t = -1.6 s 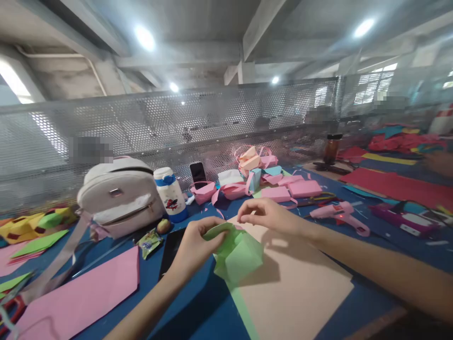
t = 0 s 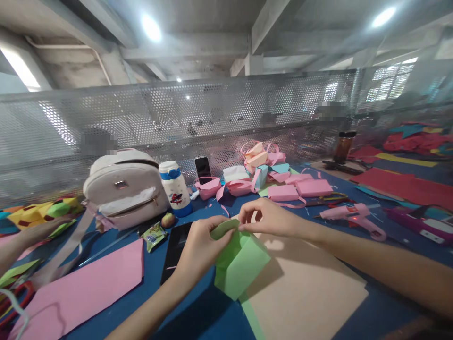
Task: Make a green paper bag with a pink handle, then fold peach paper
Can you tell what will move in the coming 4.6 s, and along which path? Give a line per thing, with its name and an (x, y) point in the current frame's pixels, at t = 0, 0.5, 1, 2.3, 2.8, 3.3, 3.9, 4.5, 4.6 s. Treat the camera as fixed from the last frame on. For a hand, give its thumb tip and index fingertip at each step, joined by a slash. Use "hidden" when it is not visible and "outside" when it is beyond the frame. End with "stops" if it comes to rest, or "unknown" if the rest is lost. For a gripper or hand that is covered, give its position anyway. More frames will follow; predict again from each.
green paper bag: (240, 258) (239, 259) (239, 258) (237, 255) (238, 254) (237, 255) (245, 256) (250, 240) (250, 237)
left hand: (236, 228)/(237, 234) (235, 228)/(237, 234) (233, 227)/(235, 230) (232, 225)/(232, 232) (233, 225)/(232, 231) (234, 226)/(238, 229) (237, 229)/(242, 230) (274, 271)/(275, 250) (263, 260)/(268, 248)
right hand: (238, 230)/(241, 228) (239, 228)/(241, 227) (239, 228)/(241, 228) (240, 225)/(242, 226) (241, 213)/(242, 222) (248, 211)/(245, 217) (246, 232)/(248, 233) (260, 232)/(262, 231) (262, 232)/(265, 230)

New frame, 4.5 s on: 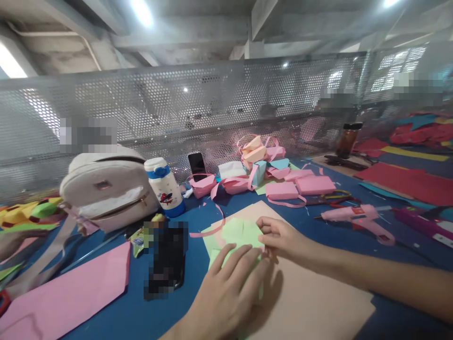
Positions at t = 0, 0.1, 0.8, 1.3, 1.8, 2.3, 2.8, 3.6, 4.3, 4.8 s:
green paper bag: (242, 248) (243, 245) (247, 238) (248, 240) (249, 242) (249, 243) (248, 243) (246, 247) stops
left hand: (268, 288)/(270, 262) (256, 274)/(263, 258) (240, 267)/(254, 255) (238, 267)/(254, 256) (242, 270)/(256, 259) (243, 272)/(255, 259) (244, 275)/(255, 261) (254, 282)/(265, 273) (248, 283)/(264, 267) (246, 276)/(261, 263)
right hand: (254, 240)/(257, 237) (256, 240)/(260, 236) (268, 239)/(263, 239) (269, 245)/(266, 245) (273, 240)/(267, 246) (271, 240)/(268, 245) (271, 239)/(267, 246) (259, 249)/(272, 256) (257, 246)/(264, 253) (258, 243)/(263, 254)

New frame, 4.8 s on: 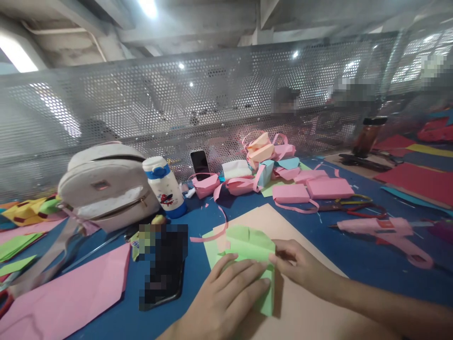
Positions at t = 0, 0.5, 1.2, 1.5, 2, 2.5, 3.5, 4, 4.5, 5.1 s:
green paper bag: (249, 263) (248, 263) (252, 275) (252, 278) (251, 272) (248, 267) (253, 267) (254, 271) (252, 269) (251, 269)
left hand: (249, 299)/(267, 282) outside/(269, 291) (249, 307)/(265, 283) (246, 308)/(266, 285) (246, 307)/(265, 285) (246, 310)/(265, 286) (243, 296)/(262, 274) stops
right hand: (263, 259)/(270, 270) (264, 254)/(275, 266) (264, 264)/(281, 272) (265, 261)/(278, 277) (263, 263)/(274, 275) (264, 255)/(273, 270) (265, 256)/(272, 270) (268, 257)/(286, 267) (266, 251)/(273, 265) (265, 253)/(277, 266)

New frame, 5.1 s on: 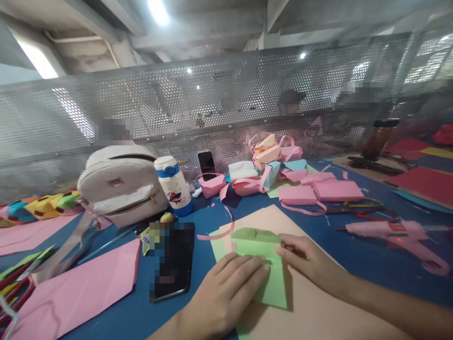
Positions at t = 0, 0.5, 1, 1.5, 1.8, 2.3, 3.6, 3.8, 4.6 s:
green paper bag: (258, 266) (254, 273) (256, 273) (258, 276) (263, 276) (260, 280) (262, 296) (264, 297) (268, 295)
left hand: (252, 292)/(270, 270) (225, 242)/(225, 237) (239, 250)/(236, 258) (241, 254)/(230, 262) (244, 258)/(232, 264) (234, 256)/(237, 261) (236, 269)/(258, 268) (239, 270)/(261, 268) (251, 289)/(261, 267)
right hand: (273, 251)/(284, 265) (274, 251)/(287, 270) (274, 248)/(290, 257) (272, 247)/(284, 254) (270, 248)/(282, 253) (278, 249)/(276, 254) (273, 272)/(262, 266) (273, 278)/(272, 277) (254, 252)/(260, 265)

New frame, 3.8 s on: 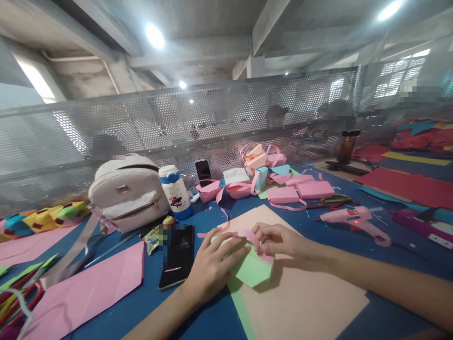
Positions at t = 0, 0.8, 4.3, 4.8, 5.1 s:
green paper bag: (252, 263) (257, 260) (258, 215) stops
pink paper strip: (225, 226) (225, 226) (261, 263) (256, 251) (259, 257)
left hand: (234, 252)/(251, 249) (244, 265)/(252, 248) (234, 266)/(238, 243) (241, 253)/(233, 274) (255, 280)/(231, 299)
right hand: (259, 249)/(259, 252) (244, 230)/(249, 243) (269, 269)/(266, 271) (268, 239)/(276, 245) (262, 249)/(274, 257)

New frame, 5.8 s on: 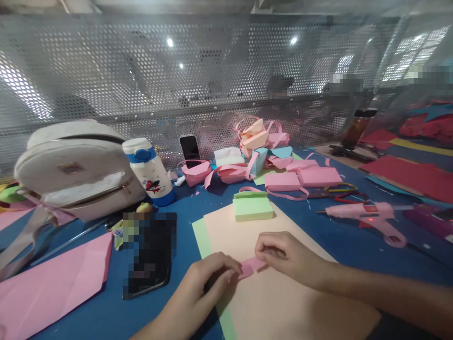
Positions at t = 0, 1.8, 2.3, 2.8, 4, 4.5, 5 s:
pink paper strip: (251, 267) (251, 262) (250, 258) (248, 263) (254, 260) stops
right hand: (258, 256)/(265, 266) (266, 253)/(268, 256) (259, 247)/(268, 254) (256, 250)/(262, 259) unknown

